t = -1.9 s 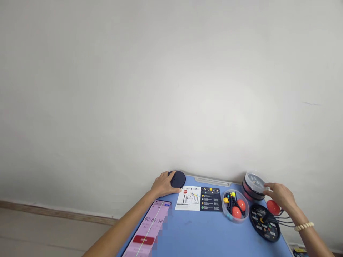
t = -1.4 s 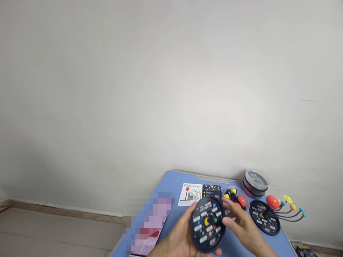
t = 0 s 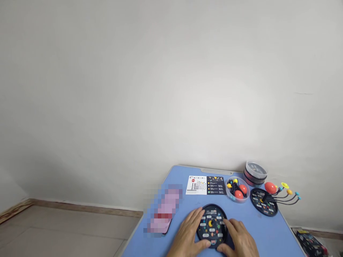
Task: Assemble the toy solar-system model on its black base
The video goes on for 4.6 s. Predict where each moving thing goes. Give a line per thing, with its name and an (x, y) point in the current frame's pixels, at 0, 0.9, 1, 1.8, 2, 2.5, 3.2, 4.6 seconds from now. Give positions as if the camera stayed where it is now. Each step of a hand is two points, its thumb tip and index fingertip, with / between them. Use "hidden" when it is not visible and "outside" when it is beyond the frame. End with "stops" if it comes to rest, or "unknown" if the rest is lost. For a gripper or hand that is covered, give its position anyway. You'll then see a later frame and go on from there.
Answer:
round black printed base: (212, 225) (211, 222) (211, 222) (211, 222) (211, 220) (202, 216) stops
left hand: (204, 246)/(206, 211) (209, 243)/(206, 207) (210, 242)/(206, 207) (207, 238)/(206, 207) (204, 235)/(204, 207) (204, 238)/(210, 224) (231, 206)/(232, 193) (221, 207)/(227, 211)
right hand: (220, 247)/(220, 221) (233, 187)/(234, 189) (233, 189)/(232, 187) (234, 186)/(236, 184) (234, 188)/(235, 186) (238, 183)/(235, 182) (238, 183)/(235, 182) (235, 191)/(232, 185)

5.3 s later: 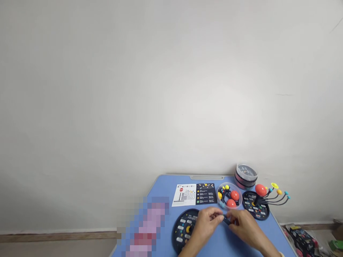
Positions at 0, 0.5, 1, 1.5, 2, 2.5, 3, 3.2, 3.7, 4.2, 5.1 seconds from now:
straight black center post: (226, 216) (226, 216) (227, 217) (219, 204) (204, 210) (200, 212) (192, 224) (191, 224) (192, 224) (192, 224) (192, 221)
left hand: (221, 218)/(225, 216) (217, 229)/(223, 231) (217, 218)/(222, 220) (217, 216)/(218, 220) (200, 222)/(199, 214) (183, 231)/(186, 225) (182, 248)/(188, 229) (182, 249)/(188, 229) (183, 248)/(189, 229) (183, 248)/(189, 228) (183, 230)/(189, 217)
right hand: (235, 228)/(226, 223) (242, 232)/(236, 228) (242, 229)/(238, 221) (239, 229)/(234, 220) (203, 220)/(202, 214) (192, 220)/(199, 224) (193, 228)/(191, 233) (194, 228)/(191, 233) (193, 231)/(190, 235) (194, 231)/(192, 236) (233, 220)/(231, 220)

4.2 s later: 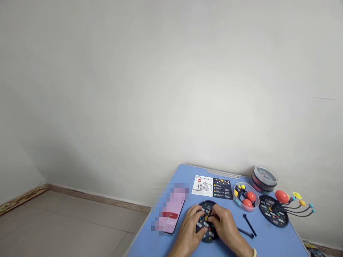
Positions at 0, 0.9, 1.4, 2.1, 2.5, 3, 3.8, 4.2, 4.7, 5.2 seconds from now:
black ring-ended rod: (245, 233) (245, 233) (249, 232) (241, 221) (244, 223) (243, 221) stops
black ring-ended rod: (250, 225) (249, 222) (249, 221) (246, 227) (246, 223) (245, 221) (243, 216) stops
black ring-ended rod: hidden hidden hidden hidden hidden hidden hidden hidden (243, 183) (241, 210)
left hand: (201, 230)/(207, 215) (202, 215)/(207, 205) (238, 234)/(243, 230) (236, 221)/(239, 221) (236, 228)/(241, 212) (231, 228)/(241, 219) (229, 221)/(237, 212) (231, 220)/(237, 213) (229, 223)/(237, 214) (227, 233)/(236, 222)
right hand: (212, 218)/(211, 222) (250, 217)/(247, 217) (251, 223)/(246, 221) (253, 223)/(246, 213) (247, 224)/(242, 216) (250, 228)/(240, 221) (249, 198)/(247, 203) (239, 183)/(237, 188) (248, 185)/(244, 187) (247, 211)/(243, 216)

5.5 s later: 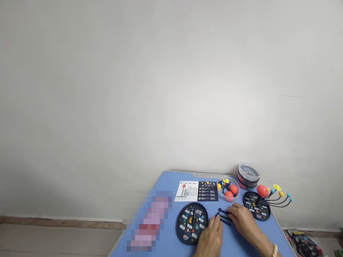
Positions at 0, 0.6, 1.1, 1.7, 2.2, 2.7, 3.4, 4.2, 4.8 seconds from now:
left hand: (213, 242)/(223, 222) (215, 217)/(224, 216) (215, 223)/(218, 203) (216, 232)/(217, 205) (220, 213)/(225, 207) (216, 211)/(223, 204) (226, 211)/(230, 218) (222, 211)/(227, 216) (222, 210)/(227, 216)
right hand: (231, 213)/(227, 216) (232, 224)/(227, 211) (238, 218)/(233, 202) (229, 230)/(230, 213) (237, 217)/(230, 211) (238, 220)/(230, 210) (235, 189)/(232, 192) (220, 189)/(220, 184) (226, 184)/(227, 185)

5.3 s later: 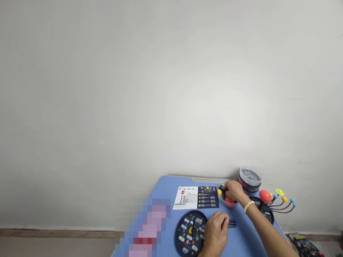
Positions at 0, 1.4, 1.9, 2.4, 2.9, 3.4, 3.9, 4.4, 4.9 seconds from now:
black ring-ended rod: hidden (231, 218) (231, 236) (229, 233) stops
left hand: (225, 219)/(230, 224) (225, 224)/(229, 223) (217, 245)/(224, 241) (217, 236)/(221, 237) (215, 235)/(220, 237) (214, 235)/(220, 239) (213, 237)/(221, 239) (216, 234)/(221, 238) (223, 224)/(226, 233)
right hand: (224, 191)/(225, 186) (232, 209)/(232, 208) (238, 235)/(235, 239) (235, 231)/(232, 235) (238, 233)/(236, 232) (237, 231)/(235, 231) (237, 230)/(233, 228) (238, 230)/(233, 227) (226, 193)/(227, 194)

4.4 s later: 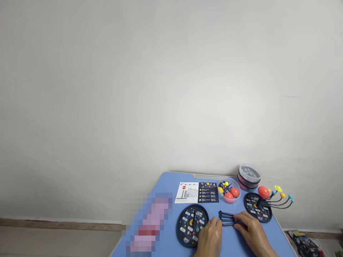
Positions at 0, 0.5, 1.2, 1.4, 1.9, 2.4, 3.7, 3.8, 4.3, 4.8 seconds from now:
left hand: (215, 226)/(220, 230) (222, 217)/(224, 226) (221, 218)/(223, 225) (221, 216)/(223, 225) (219, 212)/(222, 220) (220, 211)/(221, 219) (220, 211)/(221, 220) stops
right hand: (236, 223)/(232, 220) (226, 189)/(227, 189) (227, 186)/(228, 182) (225, 187)/(226, 183) (222, 186)/(223, 182) (220, 187)/(221, 184) (235, 177)/(231, 176) (235, 177)/(230, 177) (223, 189)/(223, 184) (223, 189)/(223, 184)

